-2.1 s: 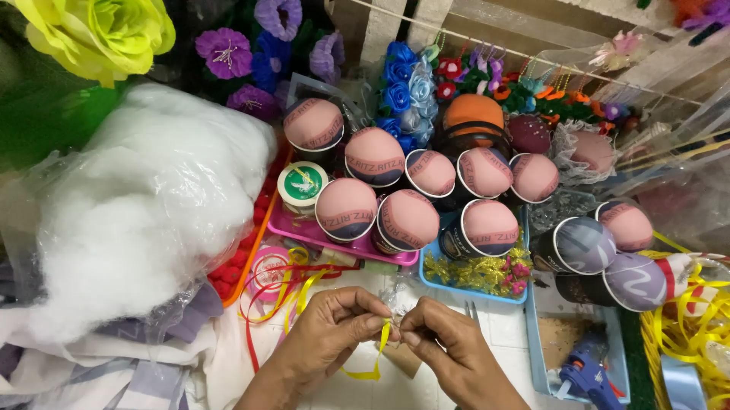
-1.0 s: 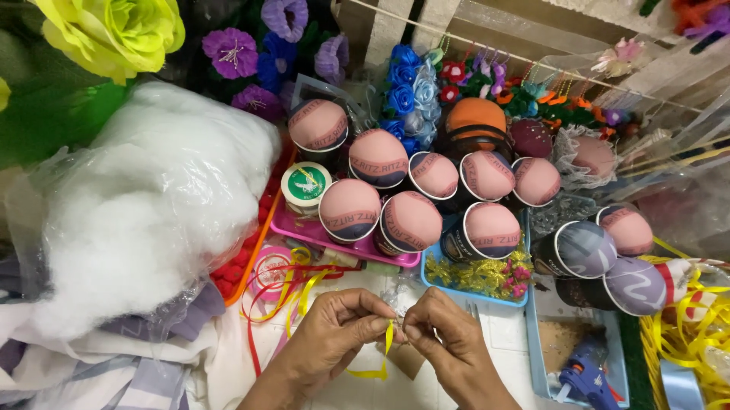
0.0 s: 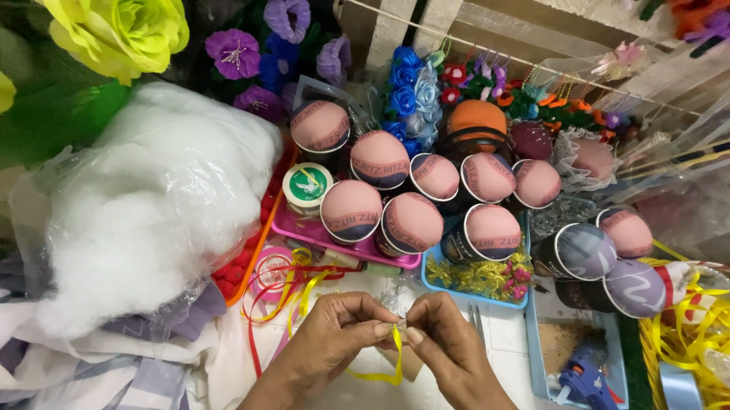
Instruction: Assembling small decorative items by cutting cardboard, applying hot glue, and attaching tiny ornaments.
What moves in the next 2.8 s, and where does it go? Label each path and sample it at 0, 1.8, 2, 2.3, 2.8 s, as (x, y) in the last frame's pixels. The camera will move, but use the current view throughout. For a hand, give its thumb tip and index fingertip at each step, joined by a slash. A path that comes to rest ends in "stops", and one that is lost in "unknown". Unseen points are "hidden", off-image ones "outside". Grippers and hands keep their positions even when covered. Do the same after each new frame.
long thin yellow ribbon: (390, 376) (308, 334) outside outside outside
left hand: (392, 329)/(395, 323) (405, 360)/(426, 358) (403, 405)/outside (393, 401)/(401, 396) (398, 370)/(408, 368)

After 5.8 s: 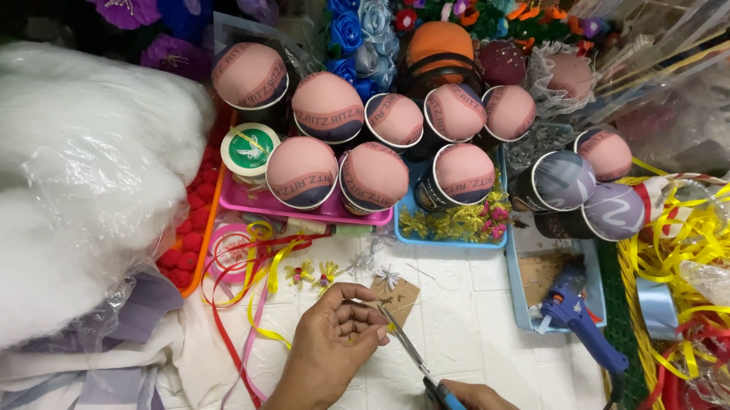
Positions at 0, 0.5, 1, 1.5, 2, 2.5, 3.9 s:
blue-handled scissors: hidden (419, 363) (415, 361) (417, 362) (420, 366) (413, 351) (492, 339)
tiny yellow ribbon bud: (391, 329) (397, 326) (397, 331) (396, 332) (398, 333) (389, 329) (414, 328)
left hand: (386, 331)/(373, 302) (391, 336)/(366, 308) (392, 336)/(363, 324) (389, 338)/(361, 325) (389, 340)/(361, 327) (384, 331)/(359, 321) (410, 326)/(408, 326)

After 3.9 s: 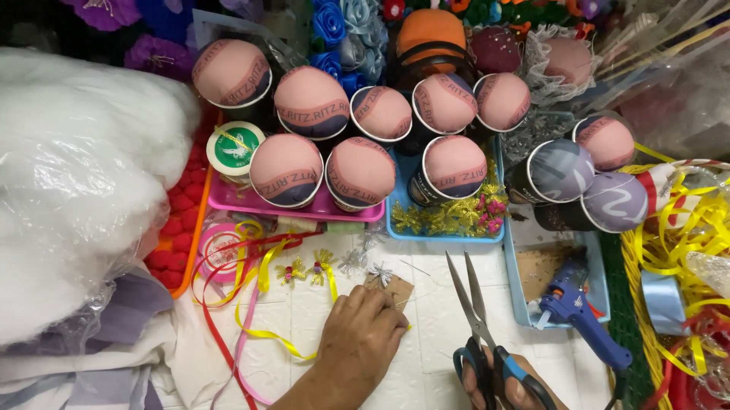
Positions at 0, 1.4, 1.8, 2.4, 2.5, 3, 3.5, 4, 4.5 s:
blue-handled scissors: (482, 337) (436, 363) (435, 364) (451, 331) (453, 324) (428, 321) stops
blue hot glue gun: (573, 306) (573, 306) (573, 306) (573, 306) (573, 306) (573, 306) (573, 306) (521, 363) (448, 343)
tiny yellow ribbon bud: (407, 326) (382, 332) (378, 330) (371, 313) (369, 310) (376, 312) (387, 311) (377, 305) (367, 299)
left hand: (404, 324)/(401, 324) (375, 333)/(382, 330) (372, 330)/(380, 325) (366, 318)/(363, 314) (365, 315)/(360, 311) (375, 319)/(380, 304) (376, 317)/(387, 304) (369, 305)/(373, 297) (363, 306)/(367, 291)
right hand: (509, 376)/(467, 390) (451, 381)/(446, 387) (465, 391)/(485, 385) (436, 369)/(452, 354) (435, 364)/(463, 340) (488, 351)/(502, 334) (597, 352)/(598, 307) outside/(536, 361) (460, 372)/(458, 350)

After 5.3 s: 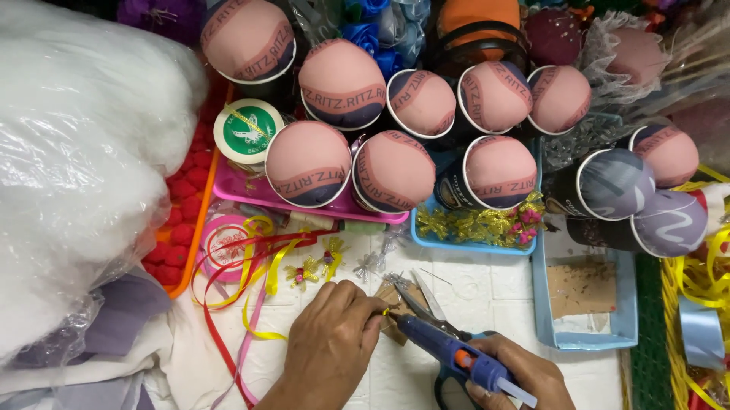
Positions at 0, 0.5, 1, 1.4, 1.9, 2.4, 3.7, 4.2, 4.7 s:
blue hot glue gun: (454, 353) (452, 349) (452, 351) (450, 352) (458, 352) (519, 349) (519, 343) (514, 340) (501, 325)
tiny yellow ribbon bud: (384, 312) (388, 312) (388, 309) (388, 312) hidden hidden (389, 308) (384, 376) (375, 347)
left hand: (380, 319)/(381, 307) (383, 317)/(381, 307) (384, 314)/(379, 308) (382, 317)/(380, 308) (383, 314)/(381, 309) (380, 314)/(383, 315) (378, 310)/(379, 309) (379, 370)/(377, 375) (328, 275)/(320, 261)
right hand: (467, 380)/(463, 355) (468, 380)/(468, 358) (470, 386)/(471, 357) (466, 384)/(467, 354) (471, 387)/(472, 358) (523, 384)/(522, 358) (522, 371)/(525, 357) (527, 368)/(516, 352) (509, 357)/(513, 341)

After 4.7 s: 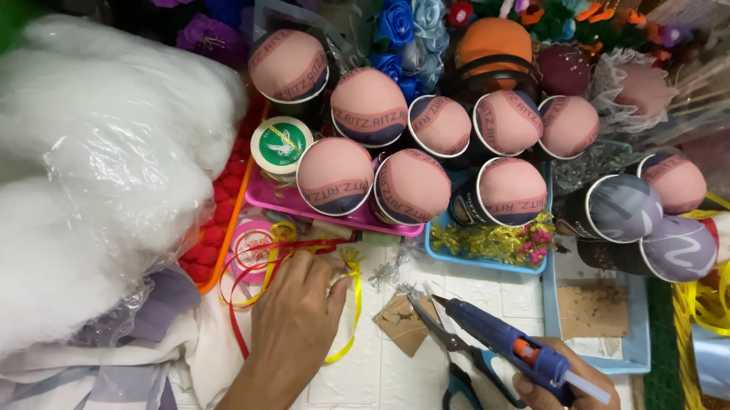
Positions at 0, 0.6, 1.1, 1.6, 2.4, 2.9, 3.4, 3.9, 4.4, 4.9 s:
blue hot glue gun: (510, 342) (500, 327) (499, 328) (499, 330) (504, 335) (505, 332) (503, 332) (485, 327) (472, 324) (444, 323)
tiny yellow ribbon bud: (386, 354) (378, 316) (381, 309) (380, 314) (377, 321) stops
gold tinsel bow with red bead: (324, 278) (324, 278) (324, 278) (324, 278) (324, 278) (324, 278) (324, 278) (324, 278) (343, 275) (349, 296)
left hand: (345, 281)/(338, 267) (369, 316)/(372, 312) (373, 309)/(369, 307) (384, 317)/(385, 313) (376, 364)/(381, 337) (382, 389)/(376, 358) unknown
right hand: (517, 374)/(521, 358) (506, 357)/(510, 335) (501, 356)/(504, 342) (501, 359)/(504, 344) (508, 367)/(513, 347) (509, 364)/(515, 345) (509, 362)/(514, 347) (491, 357)/(495, 340) (478, 355)/(483, 336) (457, 358)/(461, 333)

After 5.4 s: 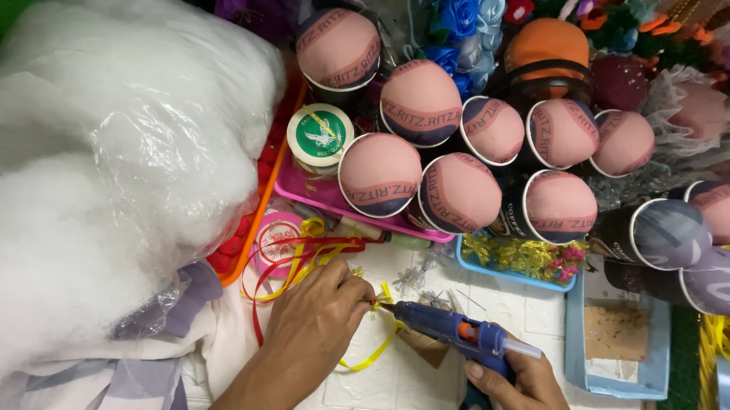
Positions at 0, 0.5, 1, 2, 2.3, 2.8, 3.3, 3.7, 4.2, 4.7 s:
blue hot glue gun: (455, 329) (454, 328) (456, 322) (455, 321) (456, 321) (474, 333) (455, 331) (451, 335) (489, 337) (470, 340)
left hand: (367, 304)/(365, 299) (369, 303)/(365, 298) (368, 305)/(365, 301) (369, 307)/(365, 302) (369, 307)/(365, 301) (372, 307)/(365, 297) (372, 310)/(367, 302) (373, 315)/(370, 313) (376, 314)/(370, 309) (375, 316)/(377, 301)
right hand: (472, 369)/(477, 330) (467, 362)/(464, 351) (470, 354)/(459, 342) (470, 351)/(456, 330) (469, 349)/(456, 332) (484, 368)/(483, 360) (467, 363)/(463, 339) (466, 366)/(468, 355) (501, 368)/(504, 351) (482, 368)/(486, 364)

